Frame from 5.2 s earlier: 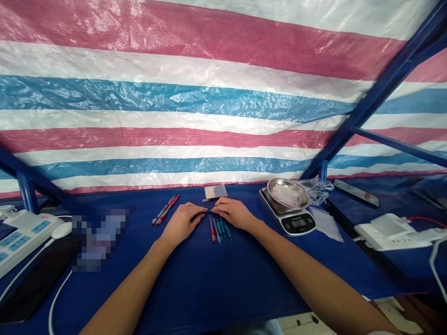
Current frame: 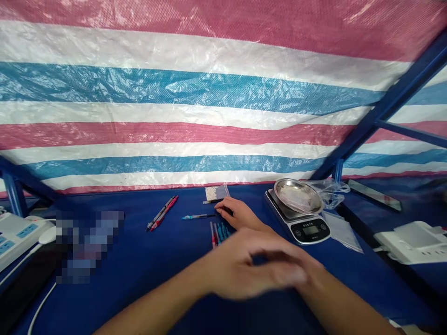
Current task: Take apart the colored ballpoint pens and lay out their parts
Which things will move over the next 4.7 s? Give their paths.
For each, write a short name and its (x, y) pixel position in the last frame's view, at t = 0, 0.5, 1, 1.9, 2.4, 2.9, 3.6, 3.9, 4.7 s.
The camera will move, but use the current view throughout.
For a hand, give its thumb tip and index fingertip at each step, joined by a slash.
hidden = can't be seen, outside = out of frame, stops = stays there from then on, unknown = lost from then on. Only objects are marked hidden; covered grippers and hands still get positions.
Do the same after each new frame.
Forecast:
blue pen barrel: (191, 217) (197, 215) (195, 214) (201, 214) (206, 216) (207, 216) (202, 217) stops
blue pen grip section: (227, 233) (232, 235) (235, 230) (235, 216) (230, 213) (227, 215) (231, 217) (228, 222) (229, 217)
thin ink refill: (207, 215) (213, 215) (211, 210) (216, 213) (217, 215) (217, 216) hidden hidden hidden
right hand: (220, 210)/(216, 209) (227, 241)/(231, 225) (240, 233)/(234, 225) (233, 221)/(231, 218) (235, 214)/(227, 213) (233, 216)/(224, 215) (226, 221)/(223, 210) (228, 217)/(223, 212) (227, 221)/(225, 213)

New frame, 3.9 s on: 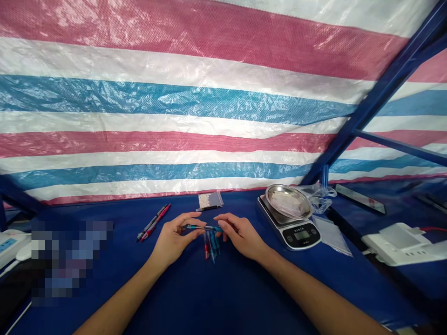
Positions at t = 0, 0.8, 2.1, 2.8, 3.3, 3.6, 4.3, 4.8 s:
blue pen barrel: (195, 227) (193, 224) (174, 210) (155, 221) (139, 230) stops
red pen barrel: (206, 247) (206, 247) (206, 247) (206, 247) (197, 229) (189, 222) (201, 226) (197, 230)
blue pen barrel: (212, 249) (212, 249) (212, 249) (212, 249) (212, 249) (212, 249) (212, 249) (200, 243)
blue pen grip section: (217, 229) (219, 224) (188, 200) (158, 208) stops
pair of thin ink refills: (207, 208) (207, 208) (207, 208) (207, 208) (211, 213) (212, 215) (210, 223) (209, 223)
left hand: (202, 230)/(200, 215) (200, 227)/(199, 220) (179, 213)/(182, 203) (182, 220)/(183, 214) (195, 235)/(202, 222) (188, 226)/(194, 220) (201, 236)/(207, 229) (203, 264)/(194, 262)
right hand: (220, 224)/(214, 219) (218, 228)/(217, 221) (223, 218)/(220, 223) (223, 220)/(214, 211) (225, 217)/(219, 216) (226, 217)/(220, 218) (224, 223)/(215, 226) (226, 223)/(216, 225)

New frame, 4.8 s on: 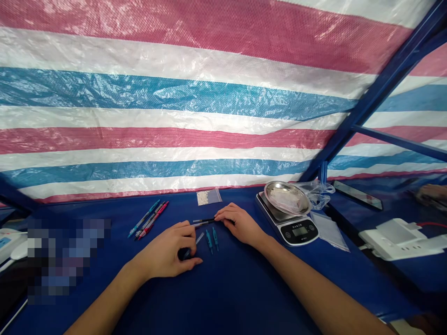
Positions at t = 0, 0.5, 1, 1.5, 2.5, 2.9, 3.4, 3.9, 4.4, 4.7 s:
blue pen barrel: (198, 240) (173, 230) (184, 223) (191, 222) (195, 221) (197, 222) (197, 221) (198, 222) (200, 223) (201, 223)
pair of blue pen grip sections: (212, 239) (212, 239) (212, 239) (212, 239) (213, 241) (217, 225) (221, 216) (219, 219) (217, 221) (216, 220)
left hand: (201, 261)/(192, 259) (169, 235)/(167, 237) (180, 225)/(190, 223) (188, 223)/(196, 220) (193, 226)/(201, 220) (192, 227)/(202, 223) (191, 227)/(202, 223) (193, 227)/(203, 223) (194, 228)/(205, 224) (195, 229)/(206, 224)
right hand: (224, 220)/(214, 222) (224, 220)/(214, 222) (224, 220)/(214, 222) (223, 220)/(212, 223) (213, 246)/(206, 241) (222, 231)/(218, 231) (227, 221)/(224, 222) (226, 222)/(221, 224) (223, 225)/(219, 228) (222, 224)/(218, 226)

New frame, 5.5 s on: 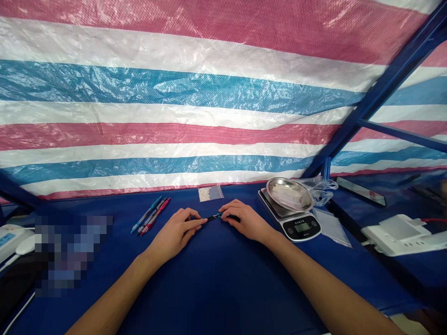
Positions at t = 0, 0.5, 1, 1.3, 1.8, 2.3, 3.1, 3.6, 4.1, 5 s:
blue pen barrel: (204, 220) (204, 219) (201, 218) (199, 216) (197, 216) (197, 216) (203, 219) (203, 226) (200, 226) (196, 229)
pair of blue pen grip sections: (219, 215) (218, 218) (221, 218) (222, 217) (222, 218) (224, 216) (220, 218) (219, 222) (216, 222) (212, 226)
left hand: (196, 226)/(209, 221) (196, 226)/(209, 221) (195, 225)/(206, 221) (193, 224)/(204, 220) (189, 222)/(201, 219) (189, 222)/(201, 219) (197, 226)/(209, 222) (202, 231)/(211, 220) (202, 229)/(209, 223) (207, 232)/(206, 226)
right hand: (225, 220)/(222, 222) (223, 221)/(218, 221) (227, 220)/(224, 221) (227, 220)/(224, 220) (228, 219)/(224, 219) (231, 218)/(226, 218) (226, 221)/(221, 223) (223, 229)/(218, 216) (223, 225)/(215, 219) (217, 228)/(212, 228)

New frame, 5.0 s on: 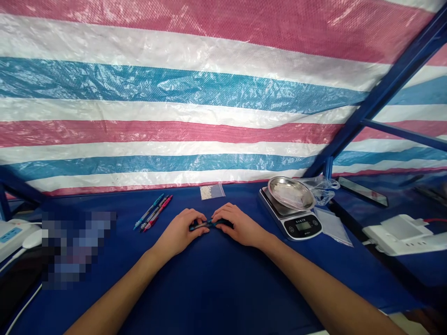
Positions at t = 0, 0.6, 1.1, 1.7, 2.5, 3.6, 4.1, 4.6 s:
blue pen barrel: (198, 226) (195, 223) (195, 218) (193, 218) (194, 218) stops
pair of blue pen grip sections: (213, 223) (218, 219) (219, 215) (217, 214) stops
left hand: (209, 230)/(207, 223) (208, 225)/(211, 218) (204, 217)/(203, 212) (206, 219)/(204, 215) (205, 218)/(206, 214) stops
right hand: (219, 226)/(213, 225) (218, 224)/(213, 219) (217, 221)/(215, 214) (216, 218)/(215, 209) (219, 215)/(217, 209) (217, 218)/(218, 214) (217, 219)/(218, 213) (218, 213)/(220, 217)

